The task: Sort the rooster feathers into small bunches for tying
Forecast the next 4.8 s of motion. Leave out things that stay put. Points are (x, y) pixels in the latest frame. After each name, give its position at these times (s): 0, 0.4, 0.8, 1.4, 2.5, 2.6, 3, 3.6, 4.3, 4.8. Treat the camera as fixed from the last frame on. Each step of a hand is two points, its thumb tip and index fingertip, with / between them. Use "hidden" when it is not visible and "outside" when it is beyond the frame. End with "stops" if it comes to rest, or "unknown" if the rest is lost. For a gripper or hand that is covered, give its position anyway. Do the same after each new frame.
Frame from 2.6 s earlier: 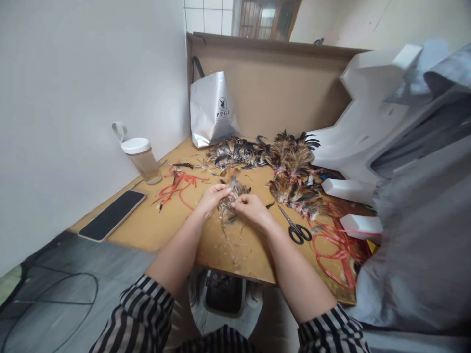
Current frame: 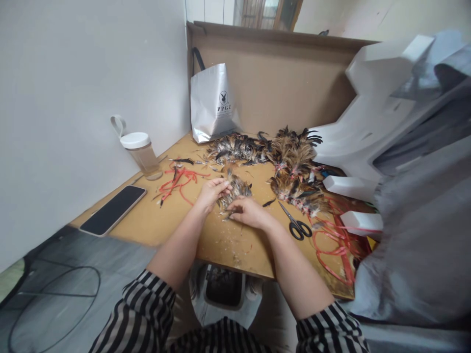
small bunch of brown rooster feathers: (230, 176) (230, 176) (236, 183) (241, 186) (237, 182) (238, 181) stops
left hand: (231, 183)/(230, 185) (231, 184)/(230, 185) (234, 190)/(235, 189) (238, 193)/(237, 193) (236, 189)/(234, 189) (237, 189)/(235, 190) (236, 191)/(236, 190) (240, 194)/(240, 195) stops
right hand: (232, 217)/(228, 211) (231, 214)/(231, 218) (243, 199)/(244, 202) (245, 197)/(244, 196) (239, 189)/(242, 191) stops

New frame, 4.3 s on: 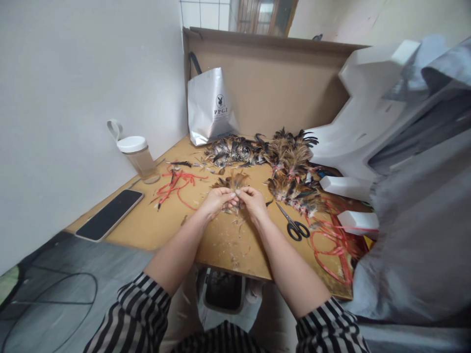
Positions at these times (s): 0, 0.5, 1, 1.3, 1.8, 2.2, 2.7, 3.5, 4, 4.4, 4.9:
small bunch of brown rooster feathers: (236, 184) (238, 184) (218, 173) (214, 171) (212, 170) (212, 170) (211, 170) (225, 177) (228, 179) stops
left hand: (238, 196)/(236, 197) (238, 196)/(237, 197) (223, 182)/(223, 183) (220, 180)/(220, 182) (217, 178)/(216, 180) (217, 179)/(217, 180) (216, 179)/(216, 180) (228, 187)/(230, 187) (231, 191)/(234, 189) stops
right hand: (236, 190)/(239, 194) (237, 189)/(240, 194) (232, 206)/(231, 208) (223, 209)/(223, 210) (228, 208)/(226, 210) (221, 209)/(222, 208) (230, 199)/(231, 201) (232, 192)/(231, 196) (232, 196)/(233, 197) (231, 196)/(233, 198) (235, 189)/(237, 192)

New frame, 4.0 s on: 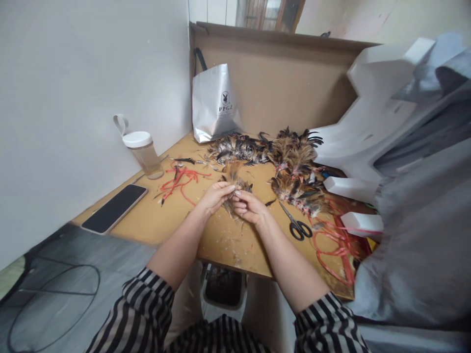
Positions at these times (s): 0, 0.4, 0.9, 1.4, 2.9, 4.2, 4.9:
small bunch of brown rooster feathers: (233, 176) (234, 176) (235, 179) (238, 181) (238, 183) (221, 171) (238, 183)
left hand: (235, 188)/(238, 187) (236, 188)/(237, 186) (237, 189)/(237, 189) (239, 193)/(239, 194) (239, 193)/(240, 194) (226, 179)/(225, 182) (238, 192)/(238, 193)

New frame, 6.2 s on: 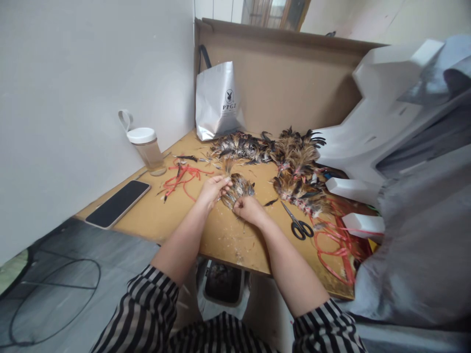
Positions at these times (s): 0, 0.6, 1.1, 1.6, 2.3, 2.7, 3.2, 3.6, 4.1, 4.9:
small bunch of brown rooster feathers: (228, 170) (227, 169) (239, 180) (240, 180) (243, 180) (227, 168) (219, 167) (217, 168) (223, 172) (232, 180)
left hand: (232, 179)/(230, 183) (231, 179)/(230, 182) (240, 189)/(240, 191) (241, 191)/(240, 194) (243, 192)/(242, 195) (232, 179)/(231, 183) (222, 178)/(221, 179) (221, 179)/(220, 180) (226, 183)/(226, 185) (234, 189)/(233, 191)
right hand: (236, 209)/(236, 212) (240, 193)/(240, 195) (242, 188)/(241, 189) (242, 187)/(241, 189) (242, 187)/(244, 189) (236, 198)/(236, 200) (235, 208)/(234, 212) (233, 207)/(232, 210) (239, 191)/(239, 192) (236, 192)/(233, 193)

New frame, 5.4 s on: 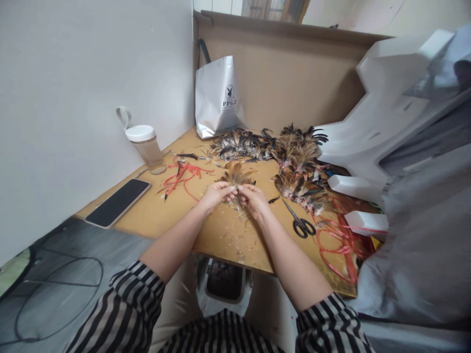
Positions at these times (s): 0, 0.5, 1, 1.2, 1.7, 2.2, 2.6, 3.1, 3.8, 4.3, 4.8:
small bunch of brown rooster feathers: (235, 177) (239, 179) (237, 180) (215, 165) (211, 164) (213, 164) (229, 173) (226, 172) (223, 167) (221, 168) (225, 171)
left hand: (236, 189)/(235, 190) (238, 192)/(238, 193) (235, 190)/(233, 192) (221, 177)/(221, 177) (218, 176)/(217, 176) (221, 177)/(221, 177) (229, 186)/(232, 185) (228, 183)/(228, 183) (227, 182)/(228, 181) (225, 182)/(226, 181) (228, 185)/(231, 183)
right hand: (239, 186)/(239, 189) (238, 186)/(240, 190) (238, 186)/(238, 187) (232, 192)/(232, 192) (218, 197)/(217, 195) (241, 180)/(242, 180) (241, 183)/(241, 181) (239, 187)/(240, 189) (244, 183)/(244, 185) (247, 181)/(248, 183) (249, 179)/(251, 181)

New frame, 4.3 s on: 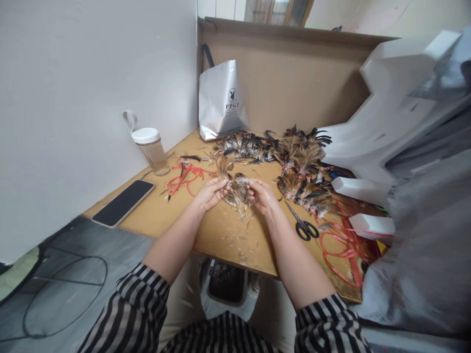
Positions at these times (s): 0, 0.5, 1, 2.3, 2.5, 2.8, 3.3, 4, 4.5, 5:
small bunch of brown rooster feathers: (223, 170) (227, 172) (231, 175) (229, 174) (229, 174) (231, 175) (234, 177) stops
left hand: (228, 183)/(229, 182) (230, 186)/(233, 184) (231, 188)/(233, 188) (231, 185)/(233, 183) (232, 186)/(234, 184) (233, 187)/(235, 186) (235, 190)/(236, 189) (235, 189)/(236, 189) stops
right hand: (249, 183)/(250, 184) (251, 180)/(253, 183) (256, 178)/(258, 180) (233, 187)/(237, 192) (230, 191)/(233, 195) (230, 190)/(233, 195) (235, 186)/(239, 192) (238, 188)/(239, 190) (238, 189)/(240, 190) (241, 186)/(243, 189)

